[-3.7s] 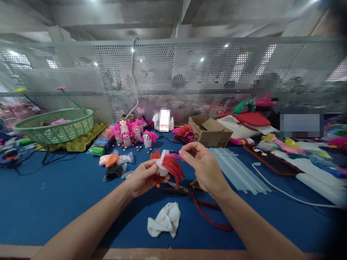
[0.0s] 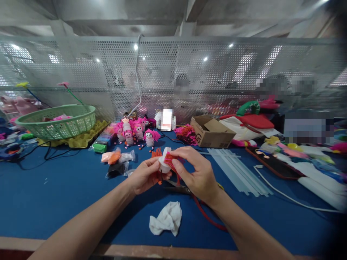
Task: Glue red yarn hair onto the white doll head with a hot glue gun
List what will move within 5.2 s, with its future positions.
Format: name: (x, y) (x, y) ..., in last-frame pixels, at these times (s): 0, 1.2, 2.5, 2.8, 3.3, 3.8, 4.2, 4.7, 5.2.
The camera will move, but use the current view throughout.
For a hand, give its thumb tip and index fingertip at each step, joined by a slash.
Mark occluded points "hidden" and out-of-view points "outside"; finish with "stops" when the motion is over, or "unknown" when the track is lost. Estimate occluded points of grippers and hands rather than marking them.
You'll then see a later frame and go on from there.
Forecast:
left hand: (160, 163)/(168, 162) (164, 165)/(170, 160) (167, 169)/(172, 162) (167, 169)/(172, 162) (166, 168)/(172, 162) (168, 169)/(173, 162) (167, 166)/(173, 163) (166, 166)/(173, 163) (168, 167)/(174, 164)
right hand: (176, 161)/(169, 157) (175, 154)/(173, 146) (174, 157)/(175, 146) (174, 157)/(175, 146) (177, 154)/(176, 144) (176, 155)/(176, 146) (180, 153)/(176, 145) (174, 157)/(174, 145) (180, 152)/(176, 145)

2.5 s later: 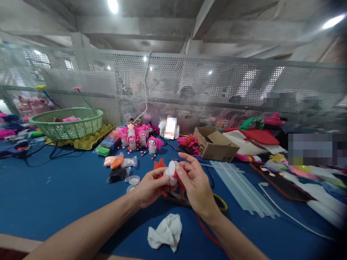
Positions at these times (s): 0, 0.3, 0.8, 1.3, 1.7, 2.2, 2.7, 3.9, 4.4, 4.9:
left hand: (171, 178)/(175, 171) (170, 178)/(175, 171) (169, 177)/(176, 171) (172, 178)/(176, 171) (171, 175)/(176, 172) (169, 174)/(176, 172) (172, 176)/(177, 173) (165, 166)/(175, 175) (164, 171)/(175, 174) (164, 176)/(175, 172)
right hand: (178, 166)/(179, 156) (178, 166)/(179, 155) (182, 164)/(180, 153) (180, 165)/(180, 155) (185, 163)/(180, 154) (178, 167)/(178, 154) (184, 161)/(180, 154) (181, 167)/(177, 157) (184, 163)/(182, 161) (184, 164)/(182, 163)

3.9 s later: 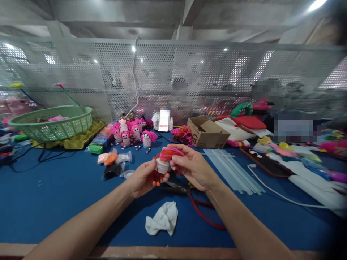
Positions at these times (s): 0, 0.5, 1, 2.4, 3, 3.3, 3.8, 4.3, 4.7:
white doll with red yarn hair: (163, 163) (163, 165) (164, 166) (159, 170) (168, 167) (168, 166) (160, 157) (147, 144) (156, 150)
blue hot glue gun: hidden hidden hidden (177, 150) (177, 150) (177, 150) (177, 150) (189, 154) (203, 138)
left hand: (157, 159)/(168, 166) (156, 163)/(168, 165) (156, 168)/(168, 163) (154, 175)/(168, 167) (165, 169)/(170, 163) (167, 169)/(170, 163) (158, 161)/(159, 153) (144, 142)/(145, 142) (151, 146)/(156, 149)
right hand: (172, 158)/(169, 149) (175, 153)/(174, 152) (175, 154)/(173, 153) (173, 157)/(178, 158) (179, 156)/(177, 154) (175, 161)/(175, 155) (197, 137)/(194, 146) (186, 156)/(188, 154) (191, 148)/(191, 152)

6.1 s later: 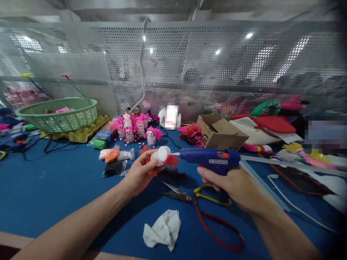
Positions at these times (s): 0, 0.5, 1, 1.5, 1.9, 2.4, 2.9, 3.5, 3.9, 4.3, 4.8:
blue hot glue gun: (213, 159) (213, 159) (215, 159) (217, 160) (222, 159) (218, 160) (218, 161) (219, 160) stops
right hand: (199, 169)/(207, 184) (198, 168)/(210, 187) (199, 169)/(214, 187) (202, 168)/(199, 169) (203, 167)/(200, 169) (201, 170)/(207, 183) (202, 170)/(203, 177) (203, 169)/(198, 166) (207, 174)/(201, 169) (203, 169)/(205, 177) (202, 169)/(198, 164)

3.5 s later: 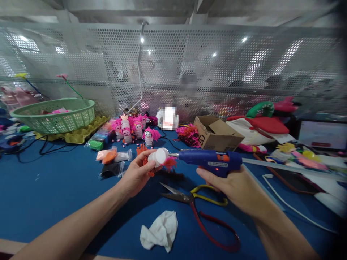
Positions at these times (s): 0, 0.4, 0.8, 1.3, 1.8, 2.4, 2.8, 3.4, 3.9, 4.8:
white doll with red yarn hair: (159, 158) (160, 158) (160, 159) (160, 159) (160, 160) (160, 159) (160, 159) (161, 164) (152, 152) (147, 147)
blue hot glue gun: (214, 160) (214, 161) (216, 160) (215, 161) (216, 160) (221, 158) (216, 159) (212, 159) (214, 152) (202, 154)
left hand: (155, 161)/(156, 152) (155, 161)/(156, 151) (156, 162)/(156, 152) (156, 163)/(156, 152) (156, 163)/(156, 152) (156, 162)/(155, 151) (156, 162)/(156, 152) (157, 167)/(160, 155) (148, 154)/(150, 146) (144, 149)/(144, 141)
right hand: (199, 169)/(195, 167) (203, 174)/(198, 170) (199, 169)/(201, 177) (198, 170)/(194, 165) (200, 169)/(195, 166) (202, 167)/(201, 172) (198, 168)/(201, 181) (196, 168)/(199, 179) (198, 155)/(199, 156) (200, 154)/(204, 157)

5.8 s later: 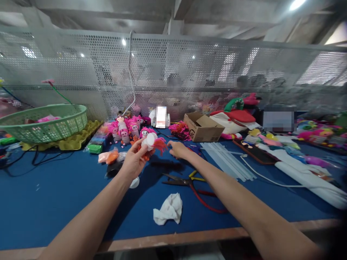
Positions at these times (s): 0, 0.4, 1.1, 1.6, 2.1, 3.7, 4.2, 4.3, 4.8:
white doll with red yarn hair: (150, 142) (149, 142) (149, 143) (150, 143) (149, 142) (157, 149) (178, 178) (179, 178) (180, 175)
left hand: (147, 145)/(146, 139) (147, 145)/(145, 138) (147, 145)/(146, 138) (147, 145)/(147, 139) (146, 145)/(145, 138) (154, 151)/(154, 143) (172, 183)/(176, 164) (173, 182)/(177, 165) (173, 176)/(176, 162)

